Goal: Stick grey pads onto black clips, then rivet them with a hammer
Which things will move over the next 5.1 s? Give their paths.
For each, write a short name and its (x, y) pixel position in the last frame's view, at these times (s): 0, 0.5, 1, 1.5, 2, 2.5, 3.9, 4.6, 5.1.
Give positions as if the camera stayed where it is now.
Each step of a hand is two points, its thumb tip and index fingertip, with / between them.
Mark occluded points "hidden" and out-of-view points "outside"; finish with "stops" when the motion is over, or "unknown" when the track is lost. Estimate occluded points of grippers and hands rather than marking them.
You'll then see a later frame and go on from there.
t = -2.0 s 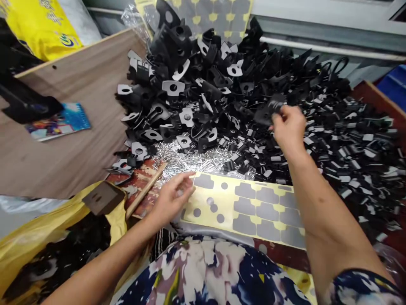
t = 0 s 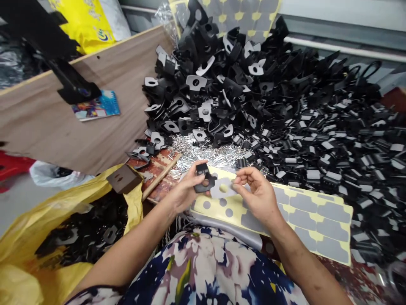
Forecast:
black plastic clip: (204, 179) (213, 181) (212, 181) (211, 184) (208, 186) (209, 185) (208, 185) (206, 184) (201, 179)
grey adhesive pad: (223, 187) (215, 189) (214, 189) (212, 192) (210, 199) (211, 191) (209, 192) (210, 188) (206, 185)
left hand: (207, 177)/(207, 164) (206, 167)/(217, 165) (211, 179)/(215, 166) (213, 180)/(214, 170) (204, 183)/(213, 167) (202, 171)/(215, 171) (204, 179)/(212, 170) (217, 183)/(206, 174) (209, 177)/(199, 167)
right hand: (233, 183)/(237, 175) (225, 183)/(228, 178) (225, 184)/(226, 180) (222, 187)/(224, 183) (224, 199)/(224, 199) (223, 186)/(226, 187) (221, 186)/(224, 186) (220, 188)/(216, 181) (239, 187)/(241, 173)

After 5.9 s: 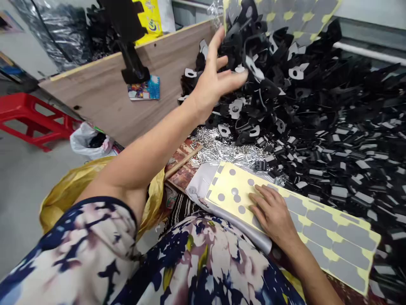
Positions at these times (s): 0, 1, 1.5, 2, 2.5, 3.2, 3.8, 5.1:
yellow sheet of grey pads: (291, 220) (229, 177) (225, 177) (229, 177) (232, 178) stops
black plastic clip: hidden hidden hidden (327, 132) (269, 181) (246, 174) (253, 184) (246, 182)
grey adhesive pad: hidden hidden (262, 189) (262, 189) (253, 193) (242, 196) (261, 193) (254, 193)
left hand: (235, 88)/(238, 62) (216, 99)/(221, 87) (241, 191)/(249, 185) (237, 184)/(245, 172) (254, 188)/(273, 168) (251, 179)/(251, 166) (254, 171)/(260, 171) (252, 186)/(249, 172)
right hand: (253, 205)/(250, 197) (214, 180)/(218, 164) (315, 147)/(305, 145) (324, 130)/(319, 133) (275, 187)/(268, 186) (245, 216)/(240, 215) (268, 193)/(270, 193) (254, 194)/(261, 188)

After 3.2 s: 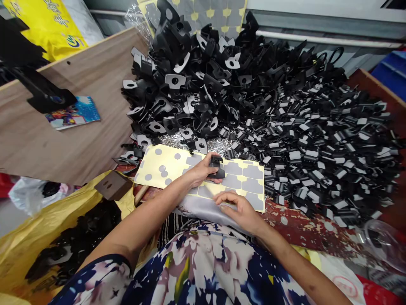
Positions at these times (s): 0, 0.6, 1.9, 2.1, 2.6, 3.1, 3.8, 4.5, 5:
yellow sheet of grey pads: (200, 176) (200, 176) (200, 176) (200, 176) (200, 176) (200, 176) (200, 174) (214, 182) (214, 182)
black plastic clip: (216, 168) (220, 175) (214, 176) (212, 175) (221, 174) (212, 175) (201, 137) hidden hidden
grey adhesive pad: (209, 191) (224, 182) (217, 185) (217, 182) (221, 180) (209, 186) (203, 138) hidden hidden
black plastic clip: hidden hidden hidden hidden hidden hidden hidden (270, 97) (223, 176)
left hand: (222, 170)/(220, 158) (216, 163)/(224, 161) (222, 177)/(215, 165) (219, 174)/(210, 164) (220, 175)/(217, 165) (213, 174)/(213, 167) (206, 133)/(206, 130) (236, 171)/(236, 170) (233, 170)/(225, 155)
right hand: (221, 209)/(217, 209) (236, 178)/(238, 177) (225, 184)/(225, 177) (226, 180)/(237, 165) (231, 177)/(228, 173) (224, 184)/(223, 185) (217, 192)/(208, 184) (269, 99)/(264, 101) (234, 173)/(234, 173)

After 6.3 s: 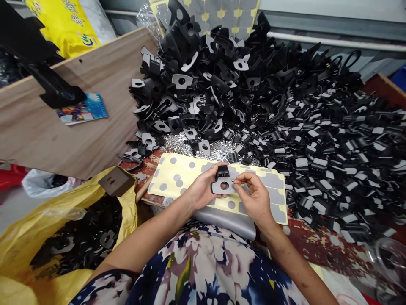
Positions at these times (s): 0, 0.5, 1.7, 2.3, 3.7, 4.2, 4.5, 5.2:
black plastic clip: (223, 180) (221, 179) (216, 87) hidden hidden hidden hidden hidden
grey adhesive pad: (223, 186) (221, 185) (213, 94) hidden hidden hidden hidden hidden
grey adhesive pad: (209, 193) (209, 193) (209, 193) (209, 193) (217, 220) (227, 187) stops
left hand: (219, 165)/(228, 165) (223, 171)/(226, 165) (215, 102)/(204, 80) (216, 170)/(215, 166) (231, 177)/(230, 164) (224, 167)/(231, 166) (225, 166)/(231, 166) (230, 179)/(221, 167)
right hand: (235, 184)/(237, 180) (233, 183)/(234, 179) (267, 141)/(260, 140) (299, 118)/(308, 102) (231, 218)/(231, 212) (238, 183)/(240, 179) (238, 183)/(240, 180) (232, 183)/(238, 167)

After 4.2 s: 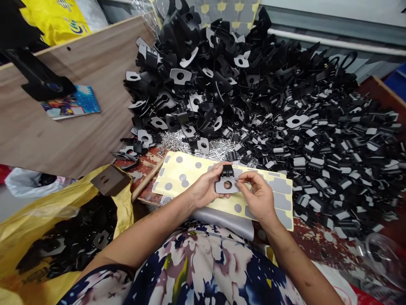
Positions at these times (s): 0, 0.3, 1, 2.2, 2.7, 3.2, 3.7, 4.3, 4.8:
black plastic clip: (227, 178) (227, 178) (222, 176) (222, 60) hidden hidden hidden hidden hidden
grey adhesive pad: (226, 186) (227, 185) (224, 185) (221, 62) hidden hidden hidden hidden hidden
black clip with grey pad: hidden hidden hidden (266, 111) (252, 94) hidden hidden hidden hidden
black plastic clip: hidden hidden hidden hidden hidden hidden (263, 101) (209, 156) (200, 166)
grey adhesive pad: (216, 181) (216, 181) (216, 181) (216, 181) (216, 181) (216, 181) (216, 181) (216, 181) (212, 199)
left hand: (225, 166)/(231, 165) (225, 165)/(231, 165) (230, 179)/(221, 166) (231, 167)/(229, 165) (227, 166)/(226, 163) (223, 160)/(226, 159) (224, 161)/(227, 159) (217, 153)/(210, 143) (206, 167)/(199, 152)
right hand: (239, 182)/(240, 178) (238, 182)/(240, 179) (233, 182)/(239, 166) (269, 102)/(263, 106) (257, 92)/(255, 94) (264, 106)/(271, 82) (264, 110)/(258, 94) (225, 183)/(222, 168) (230, 201)/(223, 203)

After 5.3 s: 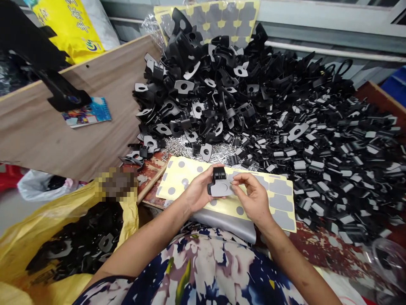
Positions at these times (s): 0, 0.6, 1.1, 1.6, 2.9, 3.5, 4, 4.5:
black plastic clip: (219, 180) (219, 182) (219, 182) (219, 183) (227, 202) (242, 204) (210, 181) (211, 181)
grey adhesive pad: (221, 188) (221, 188) (219, 189) (220, 189) (233, 192) (243, 188) (246, 202) (233, 208)
left hand: (215, 166)/(224, 166) (215, 168)/(225, 167) (217, 172)/(224, 169) (216, 171)/(224, 168) (224, 184)/(228, 176) (235, 200)/(238, 178) (214, 176)/(218, 165) (216, 185)/(224, 181)
right hand: (233, 185)/(234, 180) (231, 185)/(233, 180) (230, 186)/(231, 181) (230, 186)/(233, 180) (246, 195)/(251, 190) (250, 185)/(257, 183) (268, 217)/(262, 220) (254, 219)/(248, 223)

